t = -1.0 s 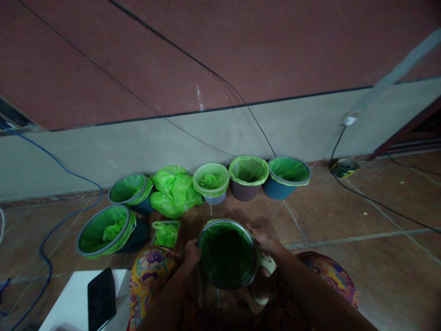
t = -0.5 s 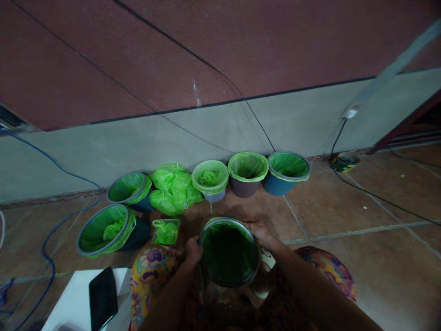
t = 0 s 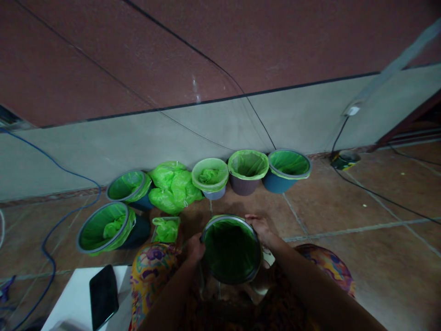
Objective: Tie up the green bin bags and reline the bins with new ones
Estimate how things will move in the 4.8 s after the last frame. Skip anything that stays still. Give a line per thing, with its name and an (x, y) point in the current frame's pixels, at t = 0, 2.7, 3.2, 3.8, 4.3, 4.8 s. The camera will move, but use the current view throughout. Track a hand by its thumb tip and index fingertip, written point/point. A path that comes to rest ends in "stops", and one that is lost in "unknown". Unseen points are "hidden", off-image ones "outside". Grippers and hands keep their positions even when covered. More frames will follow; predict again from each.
left hand: (204, 242)/(206, 240) (213, 248)/(213, 240) (222, 246)/(222, 235) (224, 235)/(223, 228) (217, 231)/(217, 228) (223, 232)/(224, 227)

